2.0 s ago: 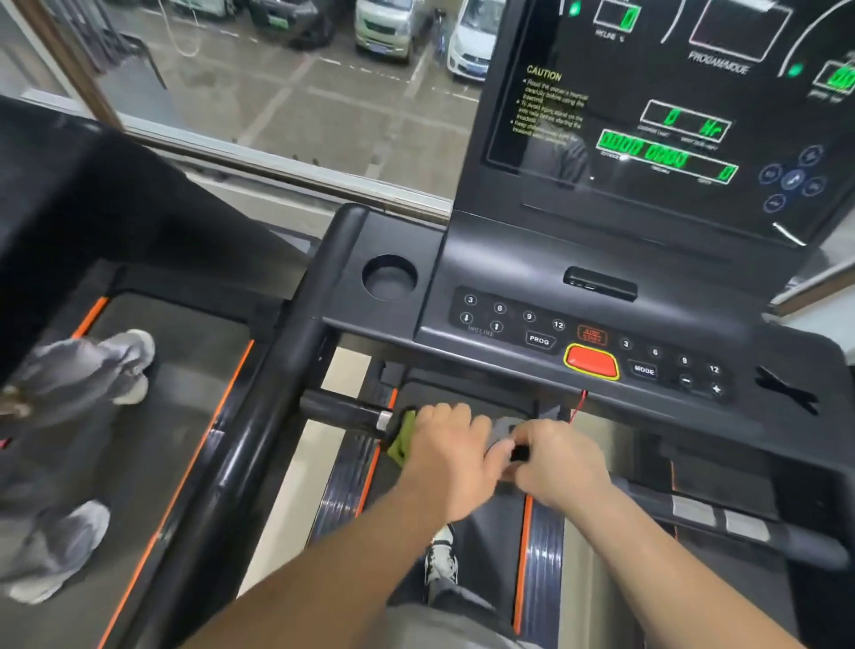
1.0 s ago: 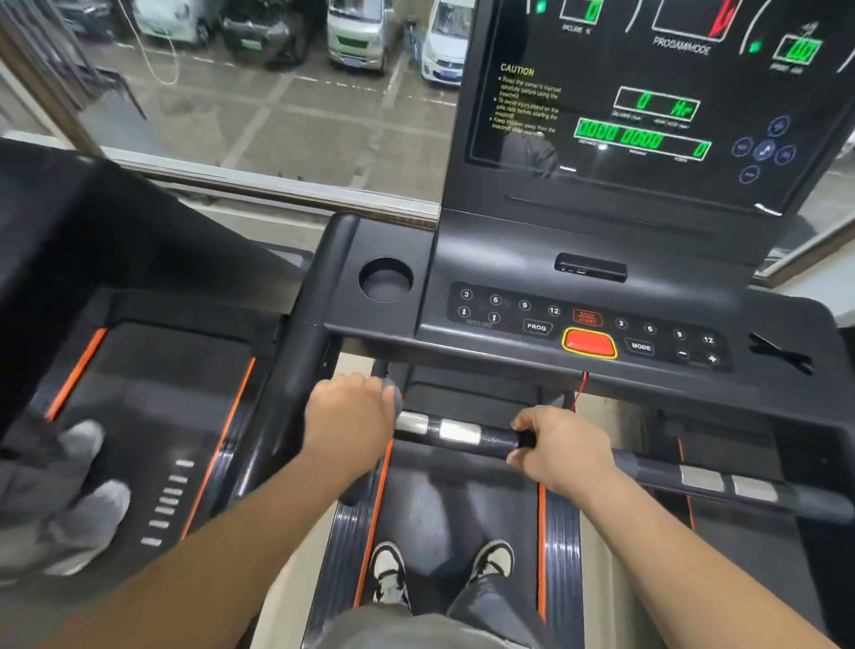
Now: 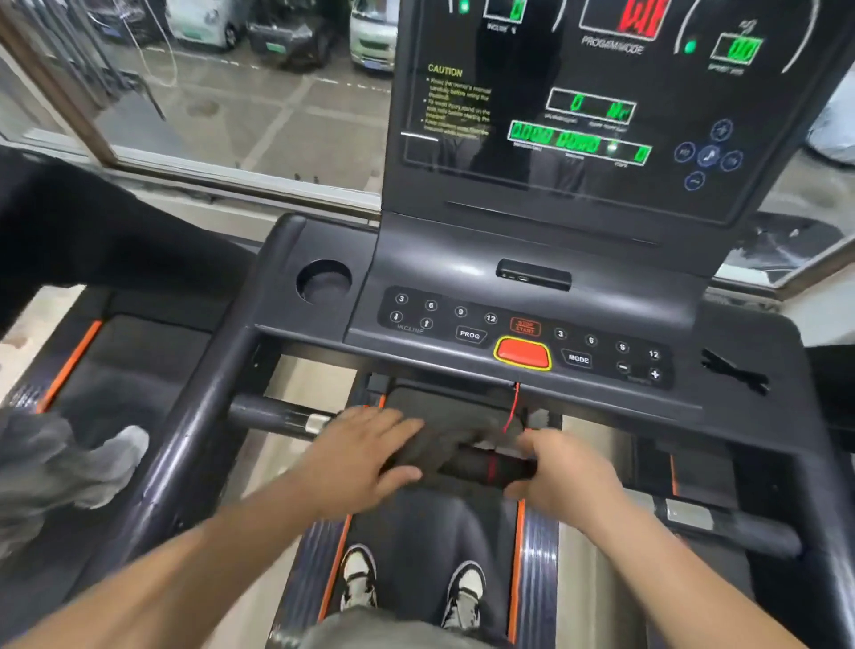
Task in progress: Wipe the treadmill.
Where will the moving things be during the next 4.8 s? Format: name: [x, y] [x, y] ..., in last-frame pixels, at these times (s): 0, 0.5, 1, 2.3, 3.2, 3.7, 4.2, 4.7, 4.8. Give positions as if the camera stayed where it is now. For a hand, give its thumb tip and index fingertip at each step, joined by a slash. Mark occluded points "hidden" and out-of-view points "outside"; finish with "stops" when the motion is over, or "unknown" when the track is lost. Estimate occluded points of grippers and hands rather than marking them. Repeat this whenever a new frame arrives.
grey and green cleaning cloth: [441, 442] [460, 491] [476, 431] [473, 439] [446, 478] [354, 453] [375, 449] [403, 435] [367, 444]
left hand: [414, 468]/[410, 425] [467, 440]/[441, 448] [477, 463]/[459, 453] [476, 464]/[461, 464] [461, 406]/[436, 421] [337, 411]/[324, 415] [366, 429]/[355, 426] [387, 444]/[378, 429] [357, 430]/[346, 423]
right hand: [510, 487]/[514, 460] [511, 490]/[513, 459] [515, 487]/[526, 466] [513, 490]/[528, 471] [512, 491]/[535, 478] [467, 432]/[459, 420] [410, 479]/[424, 448] [403, 464]/[421, 448] [399, 466]/[414, 436]

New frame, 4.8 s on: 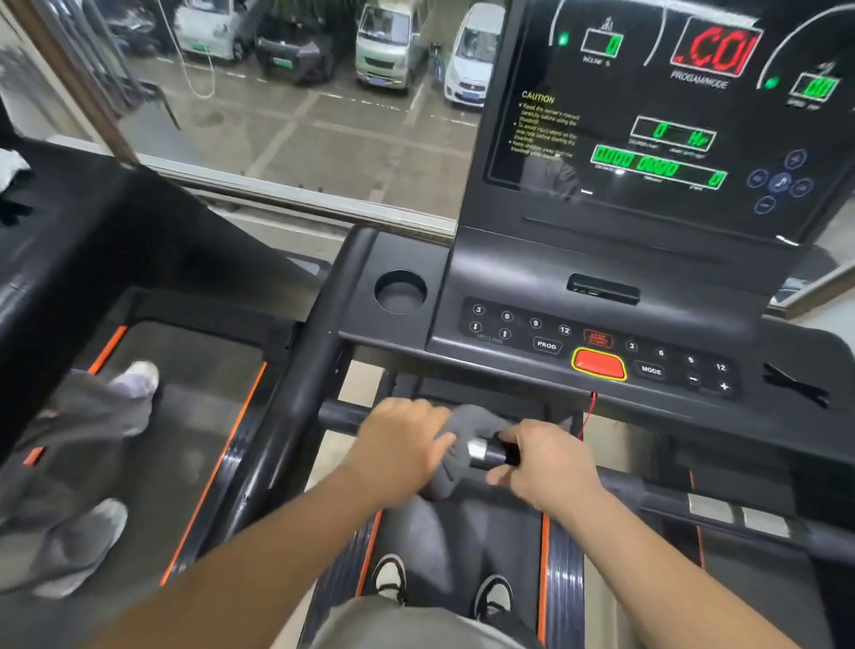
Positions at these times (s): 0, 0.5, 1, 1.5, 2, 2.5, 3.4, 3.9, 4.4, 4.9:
grey and green cleaning cloth: [454, 448] [579, 452] [484, 425] [452, 457] [566, 454] [689, 494] [642, 537] [641, 524] [645, 521] [667, 534]
left hand: [446, 434]/[430, 427] [573, 458]/[543, 459] [483, 428]/[480, 442] [446, 411]/[423, 429] [539, 409]/[538, 439] [680, 493]/[652, 487] [662, 448]/[622, 467] [657, 443]/[625, 462] [676, 446]/[633, 463] [697, 460]/[658, 472]
right hand: [487, 469]/[497, 441] [598, 494]/[597, 469] [607, 491]/[616, 472] [611, 492]/[601, 469] [685, 523]/[686, 472] [709, 512]/[710, 503] [711, 518]/[702, 505] [753, 528]/[740, 509] stops

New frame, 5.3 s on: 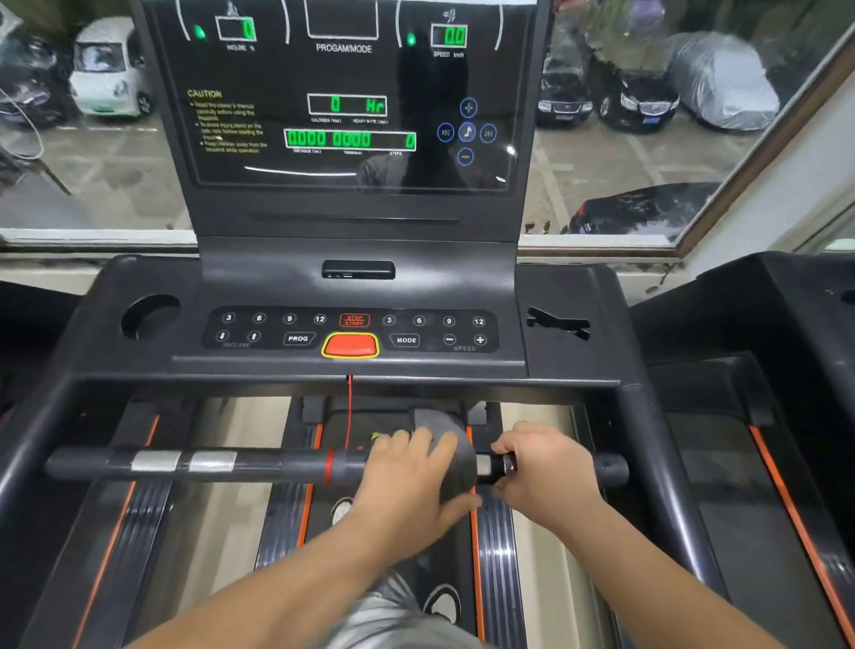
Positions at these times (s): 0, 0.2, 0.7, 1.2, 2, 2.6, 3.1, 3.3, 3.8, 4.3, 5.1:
grey and green cleaning cloth: [452, 448] [471, 509] [474, 498] [473, 464] [591, 485] [596, 507] [590, 498] [602, 497] [595, 496] [590, 503] [556, 486]
left hand: [474, 498]/[440, 449] [506, 443]/[472, 447] [457, 431]/[447, 440] [474, 497]/[464, 429] [585, 510]/[589, 432] [626, 473]/[614, 464] [631, 463]/[600, 478] [594, 497]/[587, 436] [629, 459]/[609, 466] [620, 474]/[606, 471] [510, 498]/[550, 444]
right hand: [495, 476]/[498, 466] [509, 466]/[502, 459] [497, 465]/[497, 459] [603, 440]/[603, 410] [643, 455]/[662, 460] [646, 450]/[670, 459] [645, 454]/[670, 464] [646, 450]/[675, 463] [646, 450]/[670, 458] [644, 452]/[668, 460] [622, 462]/[630, 424]

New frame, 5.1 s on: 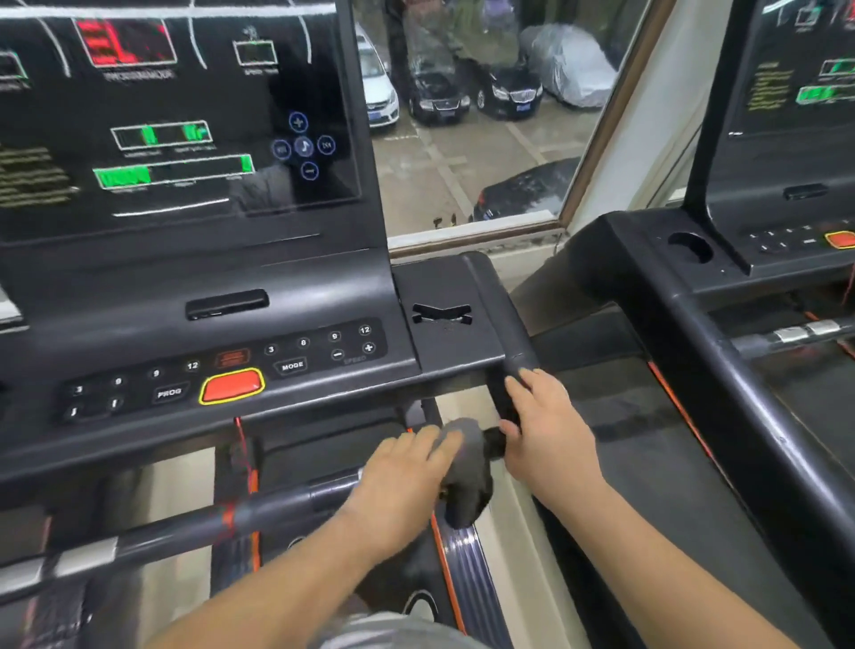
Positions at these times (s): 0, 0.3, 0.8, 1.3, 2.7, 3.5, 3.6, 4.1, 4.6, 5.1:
grey and green cleaning cloth: [464, 468] [355, 492] [335, 503] [313, 510] [99, 548] outside outside outside outside outside
left hand: [425, 492]/[450, 430] [342, 498]/[337, 464] [294, 547]/[320, 478] [278, 559]/[297, 501] [96, 585]/[89, 543] outside/[22, 573] outside outside outside outside
right hand: [512, 428]/[513, 391] [477, 459]/[479, 453] [477, 464]/[482, 452] [357, 502]/[356, 488] [257, 513]/[261, 481] [72, 546]/[80, 526] [51, 554]/[63, 552] outside outside outside

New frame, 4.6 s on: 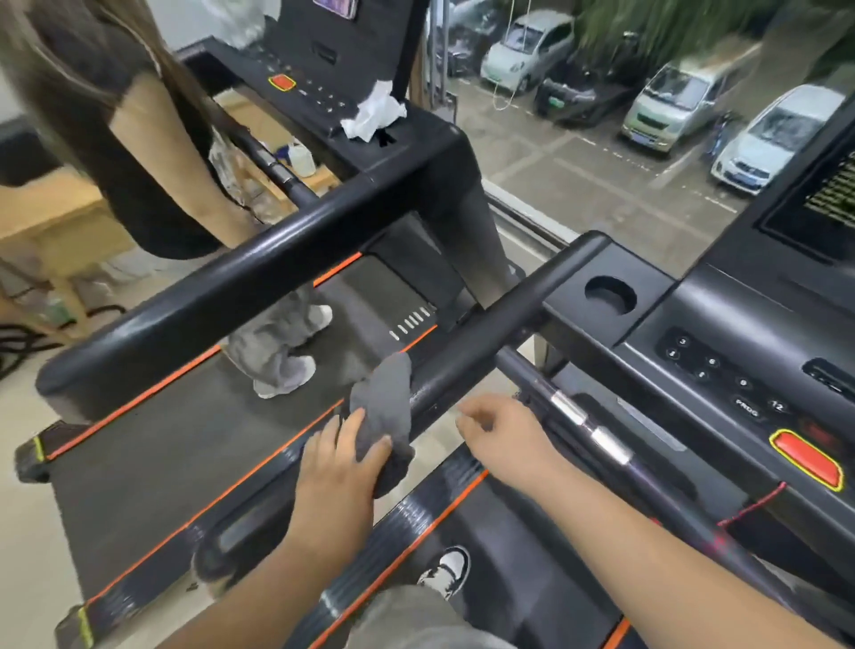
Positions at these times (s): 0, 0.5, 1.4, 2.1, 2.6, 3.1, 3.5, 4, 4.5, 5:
grey and green cleaning cloth: [382, 412] [361, 458] [586, 525] outside outside outside outside outside outside outside
left hand: [343, 515]/[374, 458] [324, 529]/[339, 518] [567, 464]/[598, 486] outside outside outside outside outside outside outside
right hand: [464, 417]/[460, 417] [415, 485]/[412, 489] [602, 474]/[592, 497] outside outside outside outside outside outside outside

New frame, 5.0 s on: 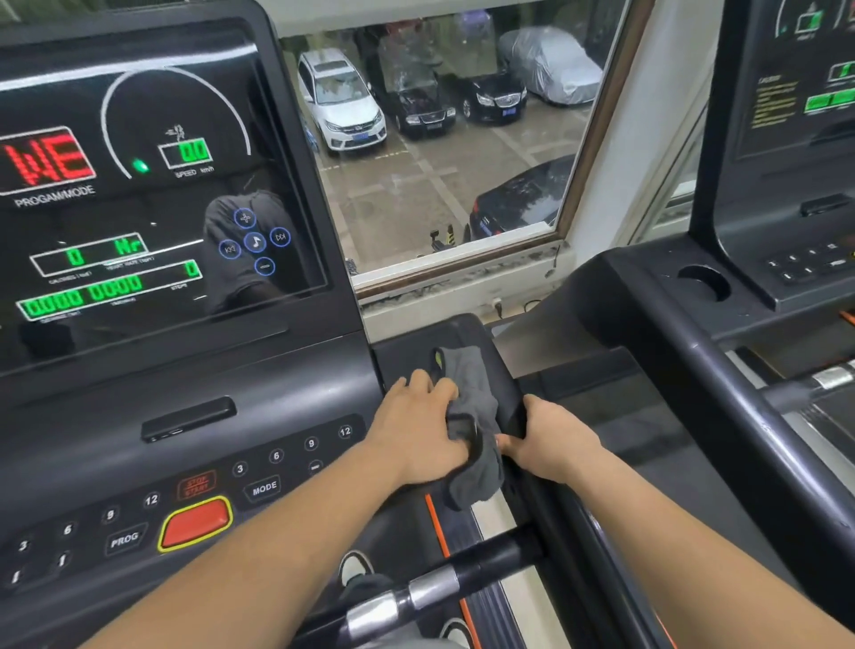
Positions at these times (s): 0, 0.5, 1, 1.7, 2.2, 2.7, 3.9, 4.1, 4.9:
grey and green cleaning cloth: [468, 418] [487, 432] [483, 423] [470, 437] [478, 434] [473, 447] [469, 342] [502, 405] [553, 518]
left hand: [463, 440]/[451, 407] [467, 463]/[467, 421] [460, 487]/[472, 422] [446, 478]/[446, 422] [466, 461]/[453, 417] [447, 487]/[455, 440] [490, 356]/[491, 316] [522, 431]/[533, 385] [538, 479]/[551, 447]
right hand: [487, 436]/[517, 415] [490, 436]/[514, 415] [498, 437]/[516, 416] [484, 439]/[516, 407] [483, 436]/[516, 412] [495, 438]/[516, 415] [532, 386]/[537, 417] [574, 404]/[559, 412] [549, 505]/[559, 483]

